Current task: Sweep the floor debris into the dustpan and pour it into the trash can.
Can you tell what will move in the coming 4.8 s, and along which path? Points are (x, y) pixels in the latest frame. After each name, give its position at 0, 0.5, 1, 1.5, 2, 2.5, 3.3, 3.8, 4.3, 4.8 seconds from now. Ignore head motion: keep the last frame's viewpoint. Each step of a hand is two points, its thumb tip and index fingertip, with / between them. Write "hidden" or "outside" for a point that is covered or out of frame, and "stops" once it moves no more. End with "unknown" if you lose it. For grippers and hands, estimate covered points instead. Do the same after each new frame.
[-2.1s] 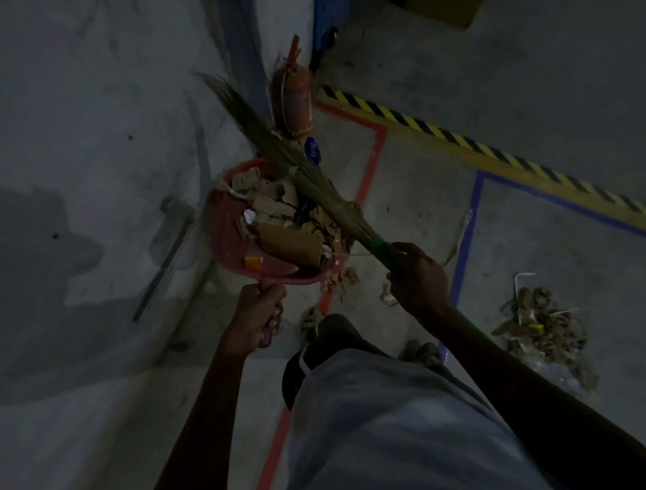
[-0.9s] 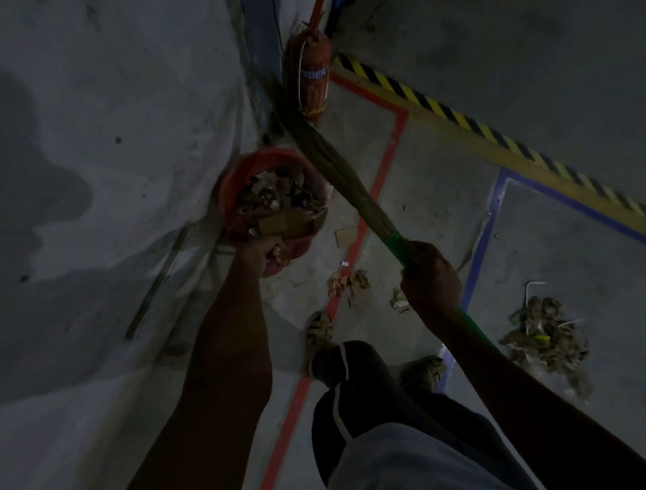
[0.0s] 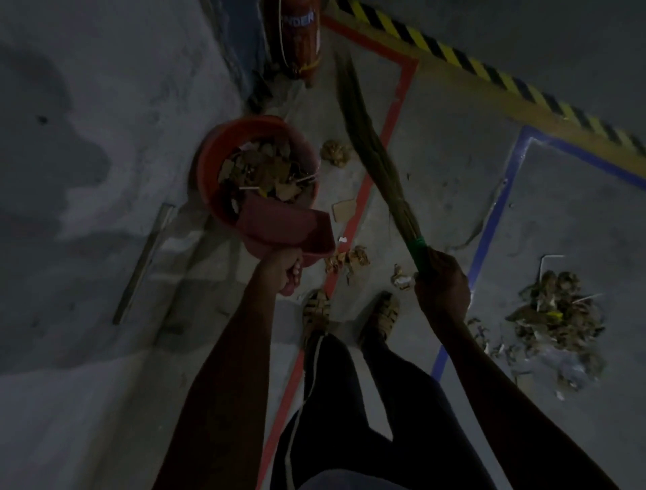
pink plastic dustpan: (286, 228) (338, 190) (332, 177) (348, 210) (326, 253) (317, 294) (291, 313) (373, 302) (451, 308) (494, 266)
grass broom with green handle: (408, 224) (407, 216) (375, 207) (442, 261) (397, 274) (404, 318) (346, 332) (446, 354) (491, 379) (500, 310)
left hand: (296, 263)/(295, 262) (358, 221)/(356, 244) (341, 222)/(342, 231) (346, 251)/(342, 260) (320, 296)/(317, 308) (313, 336)/(311, 349) (293, 351)/(290, 365) (365, 343)/(361, 350) (427, 340)/(423, 348) (470, 291)/(462, 297)
right hand: (421, 272)/(429, 249) (418, 245)/(420, 232) (379, 215)/(380, 217) (435, 280)/(437, 280) (397, 289)/(405, 280) (401, 334)/(402, 332) (353, 352)/(354, 343) (444, 376)/(449, 371) (473, 398)/(487, 395) (487, 324)/(491, 321)

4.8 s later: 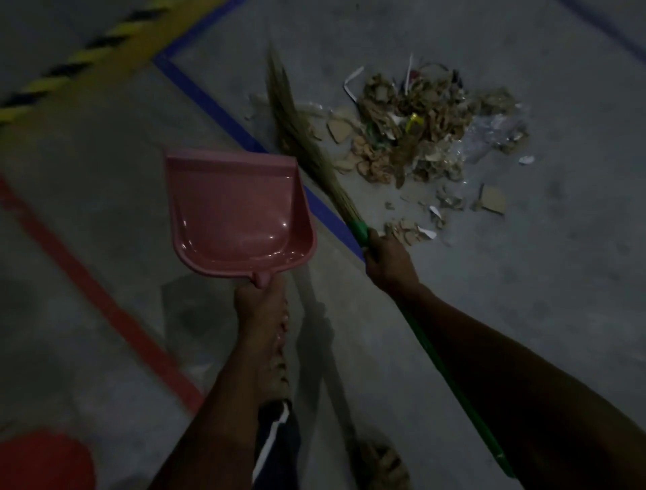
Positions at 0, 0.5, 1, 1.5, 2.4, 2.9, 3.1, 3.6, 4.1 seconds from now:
pink plastic dustpan: (240, 214) (196, 162) (166, 138) (180, 134) (297, 138) (328, 174) (335, 183) (370, 186) (411, 199)
grass broom with green handle: (351, 217) (296, 167) (328, 155) (271, 138) (451, 232) (436, 323) (452, 300) (503, 257) (552, 207)
left hand: (277, 272)/(279, 293) (228, 220)/(225, 233) (196, 199)/(191, 210) (213, 193)/(209, 203) (303, 203)/(297, 218) (325, 244)/(321, 250) (332, 251)/(328, 258) (372, 252)/(365, 265) (395, 229)/(385, 238)
right hand: (365, 250)/(366, 237) (304, 185)/(307, 185) (325, 176)/(329, 190) (285, 156)/(287, 156) (458, 267)/(467, 258) (451, 361)/(458, 341) (462, 333)/(474, 318) (496, 308)/(517, 284) (533, 255)/(570, 236)

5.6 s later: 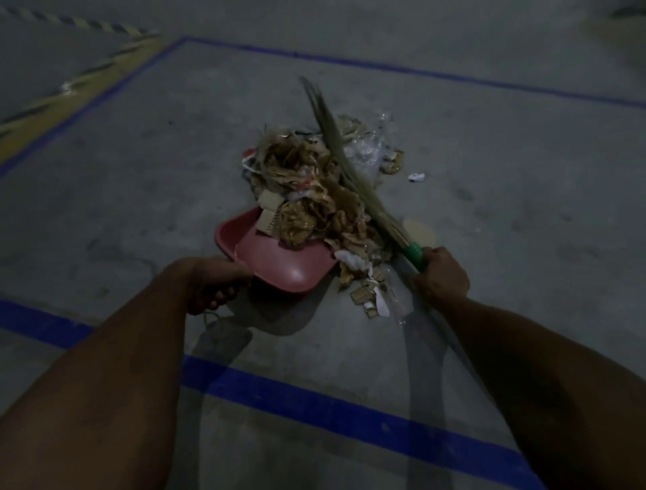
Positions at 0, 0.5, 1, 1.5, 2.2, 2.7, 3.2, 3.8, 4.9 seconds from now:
pink plastic dustpan: (278, 255) (257, 264) (242, 246) (214, 245) hidden hidden hidden hidden hidden
grass broom with green handle: (398, 234) (366, 257) (354, 238) (337, 246) hidden hidden hidden hidden hidden
pile of crumpled paper debris: (311, 187) (273, 212) (243, 202) (223, 209) hidden hidden hidden hidden hidden
left hand: (250, 285)/(243, 288) (236, 282)/(228, 290) (228, 267)/(219, 276) (219, 280)/(210, 297) unknown
right hand: (408, 271)/(418, 259) (403, 291)/(392, 270) (395, 270)/(381, 249) (377, 282)/(368, 261) unknown

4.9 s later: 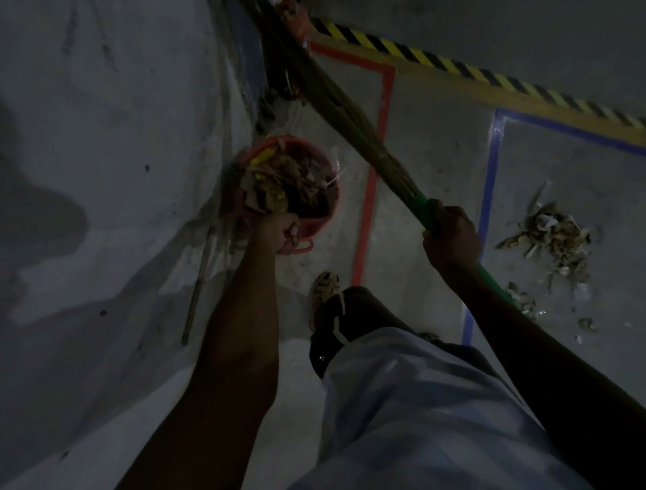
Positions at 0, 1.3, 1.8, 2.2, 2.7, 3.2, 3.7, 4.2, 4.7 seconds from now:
pink plastic dustpan: (283, 207) (407, 227) (603, 207) outside (627, 148) (566, 190) (560, 211) (578, 228) (557, 220)
grass broom with green handle: (404, 189) (558, 248) outside outside (629, 253) (561, 249) (560, 255) (566, 312) (560, 277)
pile of crumpled paper debris: (283, 182) hidden (303, 192) (303, 192) hidden hidden hidden hidden hidden
pile of small paper and plastic scraps: (553, 240) (553, 240) (553, 240) (553, 240) (553, 240) (553, 240) (567, 248) (594, 301) (582, 302)
left hand: (293, 230)/(288, 226) (418, 258)/(423, 269) (579, 273)/(586, 286) (625, 212)/(627, 217) (601, 195)/(600, 198) (552, 224)/(553, 227) (546, 240)/(546, 243) (557, 255)/(556, 258) (542, 250)/(545, 253)
right hand: (430, 232)/(436, 197) (573, 293)/(581, 268) outside outside (630, 264)/(630, 267) (564, 257)/(560, 257) (560, 263)/(555, 264) (564, 320)/(557, 320) (560, 286)/(560, 284)

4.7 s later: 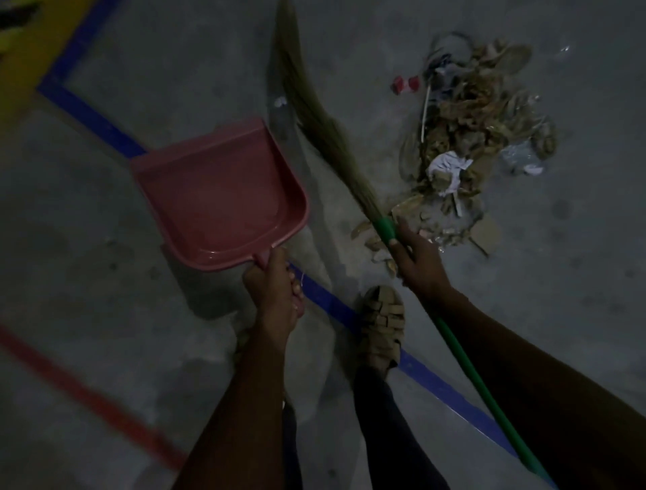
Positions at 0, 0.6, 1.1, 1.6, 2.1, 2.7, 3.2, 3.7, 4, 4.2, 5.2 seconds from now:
pink plastic dustpan: (222, 197) (206, 239) (200, 239) (145, 261) (288, 215) (394, 181) (362, 199) (379, 202) (386, 205) (375, 216) (357, 333)
grass broom with green handle: (378, 217) (396, 226) (398, 272) (325, 275) (480, 242) (567, 159) (526, 280) (606, 196) (545, 246) (509, 300) (507, 341)
pile of small paper and plastic scraps: (474, 126) (474, 126) (474, 126) (474, 126) (474, 126) (472, 135) (440, 215) (468, 218) (468, 218) (445, 220) (374, 207)
left hand: (287, 253)/(288, 268) (262, 291)/(262, 308) (253, 300)/(253, 319) (206, 322)/(207, 336) (337, 286)/(340, 307) (422, 252)/(427, 264) (388, 266)/(393, 286) (401, 270)/(404, 288) (408, 276)/(409, 291) (399, 284)/(399, 303) (372, 400)/(374, 423)
right hand: (393, 238)/(394, 221) (408, 243)/(407, 235) (407, 298)/(411, 283) (337, 296)/(339, 276) (492, 284)/(503, 255) (580, 204)/(590, 179) (535, 337)/(548, 304) (591, 234)/(614, 218) (547, 285)/(558, 268) (511, 348)/(525, 320) (513, 387)/(526, 359)

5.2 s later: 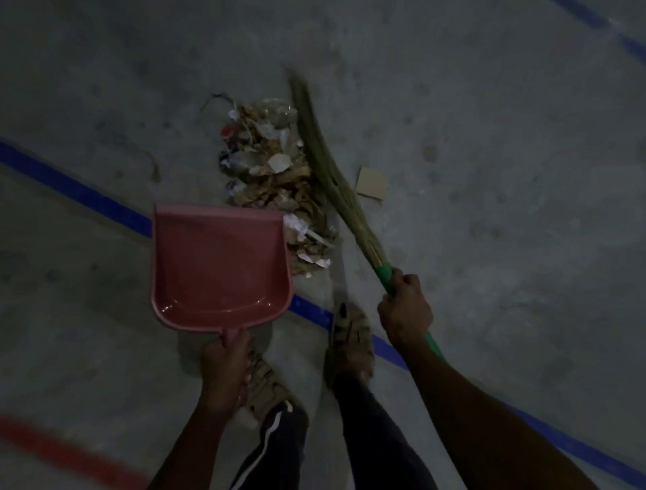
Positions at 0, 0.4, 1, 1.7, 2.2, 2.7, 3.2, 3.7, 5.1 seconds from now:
pink plastic dustpan: (222, 268) (238, 307) (280, 327) (267, 286) (240, 272) hidden hidden hidden hidden
grass broom with green handle: (378, 260) (382, 216) (353, 224) (343, 270) (353, 273) (263, 345) hidden hidden hidden
pile of small paper and plastic scraps: (278, 182) (278, 182) (278, 182) (245, 212) (234, 212) (7, 245) outside hidden hidden
left hand: (248, 329)/(249, 347) (264, 359)/(260, 379) (288, 368)/(286, 382) (273, 321)/(272, 328) (253, 314)/(254, 326) unknown
right hand: (387, 298)/(396, 273) (390, 257)/(399, 221) (365, 256)/(368, 229) (361, 301)/(356, 276) (377, 315)/(368, 282) (386, 466)/(342, 350) unknown

